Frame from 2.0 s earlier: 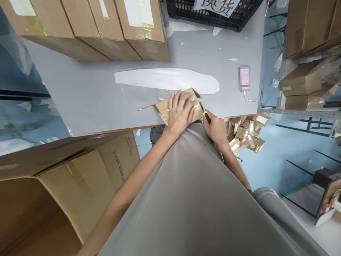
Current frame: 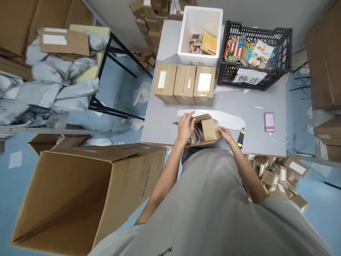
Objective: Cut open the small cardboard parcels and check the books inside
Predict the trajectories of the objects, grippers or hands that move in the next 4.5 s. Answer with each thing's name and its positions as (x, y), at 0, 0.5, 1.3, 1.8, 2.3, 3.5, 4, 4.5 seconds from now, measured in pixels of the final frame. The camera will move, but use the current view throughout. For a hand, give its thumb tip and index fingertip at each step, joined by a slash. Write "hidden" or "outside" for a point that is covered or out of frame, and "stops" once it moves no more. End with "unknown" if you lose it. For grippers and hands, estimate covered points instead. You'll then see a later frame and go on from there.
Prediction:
small cardboard parcel: (201, 131) (205, 128) (203, 132) (203, 131) (199, 126) (199, 121) stops
white translucent wrapping: (197, 134) (197, 134) (197, 134) (197, 134) (197, 134) (197, 134) (207, 121) (204, 121)
left hand: (194, 119)/(195, 113) (196, 127)/(198, 125) (202, 143)/(202, 142) (186, 140)/(189, 133) (181, 133)/(185, 126) (196, 127)/(197, 122) (200, 126)/(203, 117) (196, 124)/(199, 123)
right hand: (217, 126)/(217, 129) (225, 127)/(224, 125) (213, 134)/(212, 129) (220, 135)/(220, 127) (216, 131)/(217, 121) (216, 129)/(218, 119) stops

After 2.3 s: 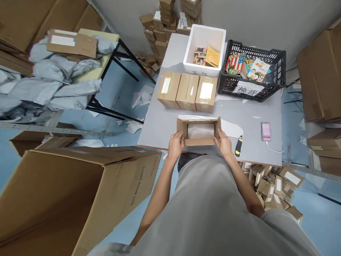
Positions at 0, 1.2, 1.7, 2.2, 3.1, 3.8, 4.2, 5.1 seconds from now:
small cardboard parcel: (199, 132) (200, 128) (198, 127) (198, 128) (198, 128) (190, 128) stops
white translucent wrapping: (201, 132) (201, 132) (207, 128) (205, 127) (201, 127) (194, 126) stops
left hand: (181, 138)/(185, 132) (196, 133)/(198, 128) (200, 132)/(203, 123) (196, 130)/(199, 129) (192, 129)/(194, 131) (186, 127)/(187, 130) (186, 128)/(185, 130) (184, 130)/(182, 131)
right hand: (216, 138)/(217, 128) (216, 136)/(218, 126) (215, 136)/(216, 125) (215, 135)/(216, 125) (214, 133)/(216, 125) (211, 128)/(210, 126) (213, 129)/(210, 128) (204, 131)/(205, 131)

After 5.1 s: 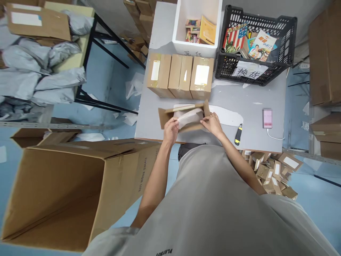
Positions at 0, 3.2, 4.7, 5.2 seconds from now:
small cardboard parcel: (185, 118) (194, 124) (177, 136) (177, 136)
yellow book with green title panel: hidden hidden (174, 105) (182, 104)
white translucent wrapping: (188, 117) (195, 125) (199, 114) (187, 118)
left hand: (178, 121)/(177, 122) (191, 117)/(191, 112) (160, 110)/(159, 105) (174, 114)/(174, 107)
right hand: (202, 121)/(202, 121) (203, 121)/(202, 119) (223, 115)/(215, 105) (195, 110)/(190, 106)

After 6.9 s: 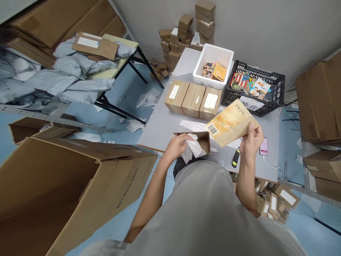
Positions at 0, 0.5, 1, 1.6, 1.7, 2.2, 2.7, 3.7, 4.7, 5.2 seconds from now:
yellow book with green title panel: (232, 123) (224, 129) (222, 127) (218, 128) (217, 126) (216, 118) (201, 126) (177, 146) (168, 128) (168, 132)
white translucent wrapping: (192, 146) (197, 145) (201, 144) (200, 148) stops
right hand: (252, 123)/(249, 123) (243, 127)/(240, 126) (244, 124)/(240, 123) (237, 119)/(233, 117) (235, 118)/(234, 115) (214, 127)/(213, 124) (211, 128)/(205, 125) (177, 152)/(185, 147) (167, 133)/(175, 129) (173, 136)/(182, 126)

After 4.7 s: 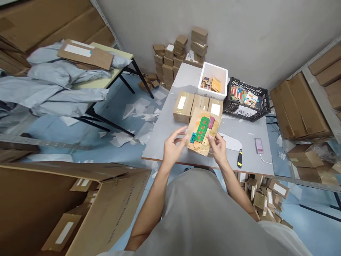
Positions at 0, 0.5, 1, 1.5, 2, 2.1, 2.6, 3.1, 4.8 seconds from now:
yellow book with green title panel: (202, 132) (199, 135) (202, 133) (199, 140) (195, 131) (201, 132) (200, 138) (202, 139) (206, 135)
left hand: (192, 137)/(190, 129) (191, 139)/(189, 138) (206, 152)/(202, 146) (192, 148)/(192, 146) (198, 145)/(196, 142) (205, 151)/(205, 146) (192, 143)/(190, 138) (191, 145)/(188, 141) (212, 159)/(218, 149)

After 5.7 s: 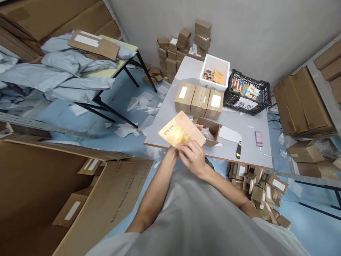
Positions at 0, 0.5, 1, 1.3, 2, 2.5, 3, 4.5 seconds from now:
small cardboard parcel: (207, 132) (207, 132) (207, 132) (207, 132) (207, 132) (207, 132) (228, 130) outside
yellow book with green title panel: (181, 133) (199, 133) (204, 139) (201, 142) (234, 85) (234, 85) (234, 85) hidden
white translucent wrapping: (207, 134) (207, 134) (207, 134) (207, 134) (207, 134) (207, 134) (206, 142) hidden
right hand: (180, 148)/(175, 148) (210, 131)/(211, 130) (216, 133)/(213, 132) (214, 135)/(212, 130) (245, 93)/(243, 95) (217, 135)/(215, 139) (227, 139)/(222, 142) unknown

